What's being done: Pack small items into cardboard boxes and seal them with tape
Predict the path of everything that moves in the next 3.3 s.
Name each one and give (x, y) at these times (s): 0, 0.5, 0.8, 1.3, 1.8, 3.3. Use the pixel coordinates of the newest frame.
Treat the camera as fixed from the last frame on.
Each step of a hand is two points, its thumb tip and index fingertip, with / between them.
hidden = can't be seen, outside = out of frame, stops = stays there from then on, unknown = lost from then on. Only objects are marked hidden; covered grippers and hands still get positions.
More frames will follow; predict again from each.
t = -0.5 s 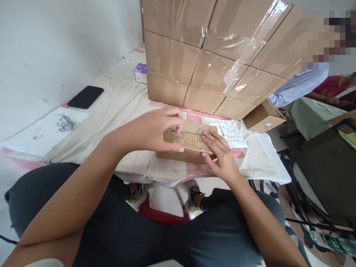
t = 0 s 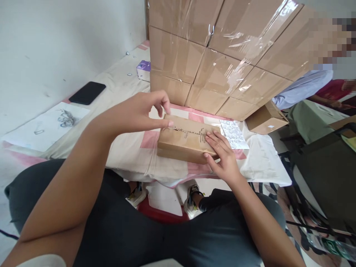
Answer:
strip of clear tape: (169, 119) (174, 124) (181, 129) (181, 131) (181, 131) (180, 128)
left hand: (170, 126)/(164, 116) (173, 128)/(174, 122) (180, 134)/(180, 132) (180, 130)/(180, 127) (178, 134)/(185, 126) (180, 129)/(182, 109)

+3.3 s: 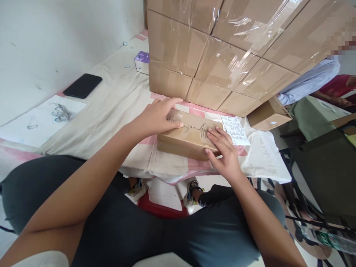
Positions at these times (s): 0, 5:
right hand: (206, 150)/(206, 133) (238, 134)/(235, 132)

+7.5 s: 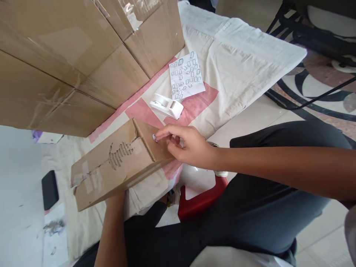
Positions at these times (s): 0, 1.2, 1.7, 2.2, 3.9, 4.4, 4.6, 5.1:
long cardboard box: (120, 163) hidden hidden (125, 154) hidden (224, 10) (219, 8) outside
small white label: (154, 137) (152, 154) (147, 137) (153, 131) hidden hidden hidden hidden
right hand: (172, 145)/(156, 141) (163, 162)/(154, 169) (170, 154)/(144, 147) (165, 157)/(146, 128) unknown

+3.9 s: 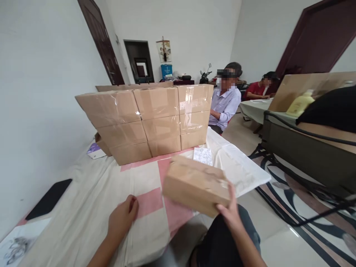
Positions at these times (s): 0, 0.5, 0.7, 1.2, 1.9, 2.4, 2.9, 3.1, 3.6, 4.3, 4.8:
long cardboard box: hidden (226, 135) (223, 135) (216, 132) stops
long cardboard box: (102, 143) (102, 143) (102, 143) (102, 143) (79, 136) (95, 162) (132, 200) (132, 200) (132, 200) (135, 197) (139, 201)
purple tissue pack: (95, 151) (95, 151) (95, 151) (95, 151) (67, 158) (33, 196) (58, 188) (90, 174) (123, 172) (133, 171) (129, 186)
white tape dispenser: (187, 170) (187, 170) (187, 170) (187, 170) (187, 170) (187, 170) (181, 172) hidden hidden hidden (169, 177)
left hand: (135, 201)/(135, 204) (136, 201)/(136, 204) (130, 199)/(132, 203) (89, 151)/(87, 152) (71, 160)/(70, 163) (47, 198)/(40, 201) (66, 199)/(60, 189) (91, 185)/(90, 163) (125, 182)/(116, 161) (114, 212)/(116, 220) (126, 216)/(128, 223)

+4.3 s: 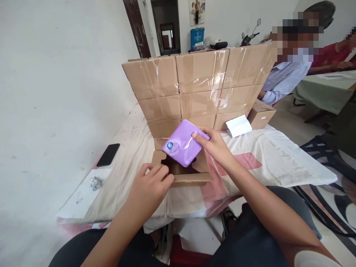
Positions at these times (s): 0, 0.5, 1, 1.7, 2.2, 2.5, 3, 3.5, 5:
long cardboard box: (182, 168) (187, 172) (191, 171) (182, 177) (180, 175) (180, 172) (182, 173) (184, 172) (186, 158)
purple tissue pack: (185, 143) (180, 157) (187, 155) (182, 163) (177, 171) (175, 177) (172, 175) (172, 175) hidden
left hand: (166, 175)/(167, 182) (177, 181)/(179, 187) (183, 184)/(180, 188) (194, 192)/(188, 191) (201, 194)/(196, 194) (202, 194)/(196, 196) (167, 188)/(166, 185) (164, 175)/(168, 156) (185, 171)/(187, 158)
right hand: (190, 136)/(190, 132) (192, 141)/(187, 136) (200, 139)/(196, 148) (196, 146)/(190, 139) (188, 159)/(186, 161) (187, 173)/(183, 150) (195, 159)/(185, 157) (205, 144)/(201, 135) (220, 146)/(227, 154)

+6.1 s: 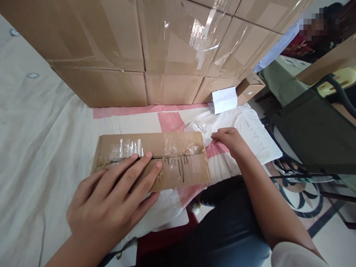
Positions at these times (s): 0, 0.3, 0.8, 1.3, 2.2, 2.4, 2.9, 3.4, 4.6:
long cardboard box: (153, 162) (151, 162) (150, 161) (150, 162) (150, 162) (149, 160) (154, 159) (161, 170) (141, 195)
left hand: (152, 186)/(159, 163) (152, 185)/(158, 163) (155, 188)/(157, 164) (155, 188)/(158, 164) (149, 189)/(156, 169) (148, 190)/(155, 171) (157, 183)/(162, 164) (160, 184)/(166, 167) (129, 256)/outside
right hand: (210, 134)/(220, 141) (213, 136)/(219, 143) (214, 139)/(217, 144) (215, 139)/(220, 149) (215, 141)/(223, 153) (216, 141)/(224, 153) (216, 142)/(222, 153) (219, 145)/(219, 154) (153, 266)/outside

